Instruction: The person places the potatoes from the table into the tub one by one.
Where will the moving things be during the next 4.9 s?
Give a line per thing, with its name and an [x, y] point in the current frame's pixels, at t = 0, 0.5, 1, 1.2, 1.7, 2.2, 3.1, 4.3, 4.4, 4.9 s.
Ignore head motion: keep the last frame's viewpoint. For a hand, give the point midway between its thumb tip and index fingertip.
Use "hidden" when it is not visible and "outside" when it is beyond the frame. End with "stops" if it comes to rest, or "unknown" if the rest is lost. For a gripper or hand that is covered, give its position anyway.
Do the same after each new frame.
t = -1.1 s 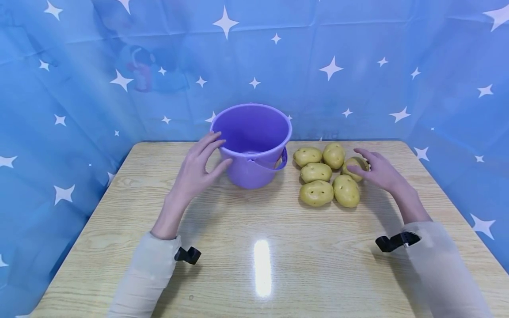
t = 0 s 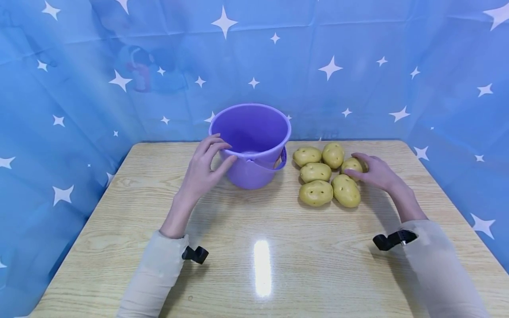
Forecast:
yellow potato: [352, 169] [353, 166] [357, 156] [356, 153] [352, 142] [343, 135] [325, 125] [284, 120] [281, 121] [271, 124]
right hand: [356, 162] [356, 161] [358, 151] [358, 147] [355, 138] [346, 131] [327, 121] [284, 117] [281, 118] [270, 123]

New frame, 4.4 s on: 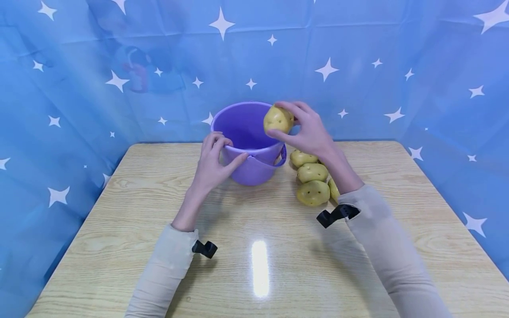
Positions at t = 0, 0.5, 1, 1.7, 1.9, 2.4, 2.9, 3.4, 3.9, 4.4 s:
yellow potato: [278, 121] [268, 124] [265, 135] [256, 145] stops
right hand: [278, 118] [268, 124] [267, 126] [279, 124] [284, 124] [298, 125] [309, 128] [319, 136] [325, 146] [333, 156]

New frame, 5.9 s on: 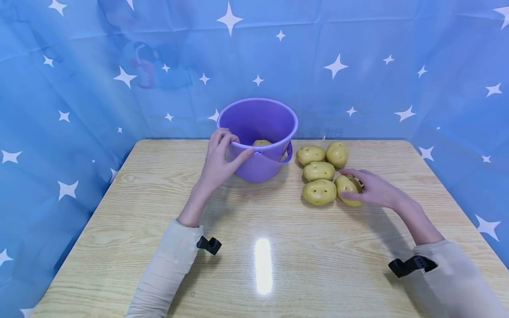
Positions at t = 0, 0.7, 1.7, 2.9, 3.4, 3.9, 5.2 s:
yellow potato: [350, 190] [350, 187] [346, 160] [329, 127] [313, 115] [295, 112] [248, 142]
right hand: [348, 183] [351, 180] [348, 153] [332, 121] [315, 109] [298, 104] [280, 121]

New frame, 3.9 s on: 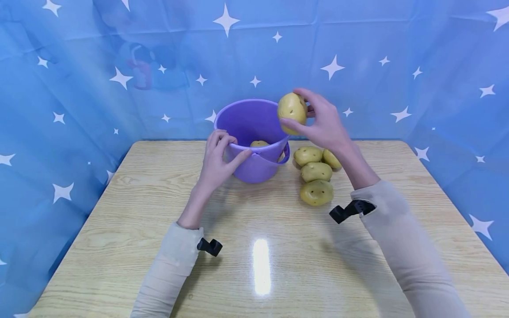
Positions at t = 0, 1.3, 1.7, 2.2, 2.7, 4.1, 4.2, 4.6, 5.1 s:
yellow potato: [292, 113] [246, 143] stops
right hand: [295, 105] [278, 121] [288, 122] [298, 124] [307, 130] [319, 164] [320, 167] [322, 180] [321, 190]

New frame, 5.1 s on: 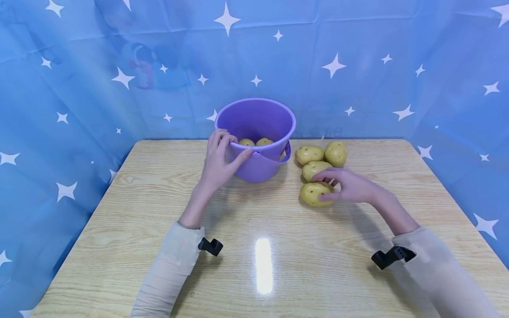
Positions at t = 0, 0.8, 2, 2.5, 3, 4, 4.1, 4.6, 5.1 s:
yellow potato: [317, 194] [317, 195] [319, 154] [322, 136] [315, 123] [282, 110] [277, 112] [267, 120] hidden
right hand: [322, 190] [319, 193] [325, 152] [327, 134] [319, 120] [285, 109] [281, 110] [269, 118] [272, 124]

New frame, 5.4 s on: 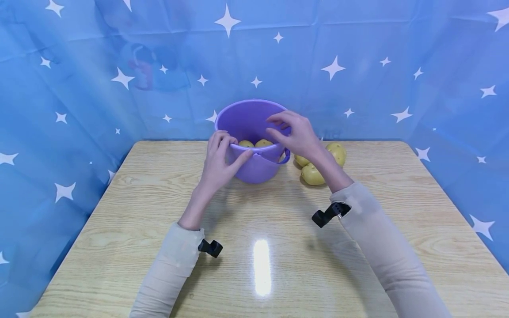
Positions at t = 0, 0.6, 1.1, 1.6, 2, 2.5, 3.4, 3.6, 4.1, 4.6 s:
right hand: [274, 126] [284, 126] [297, 125] [304, 131] [310, 136] [314, 145] [320, 166] [320, 168] [319, 175] [319, 175]

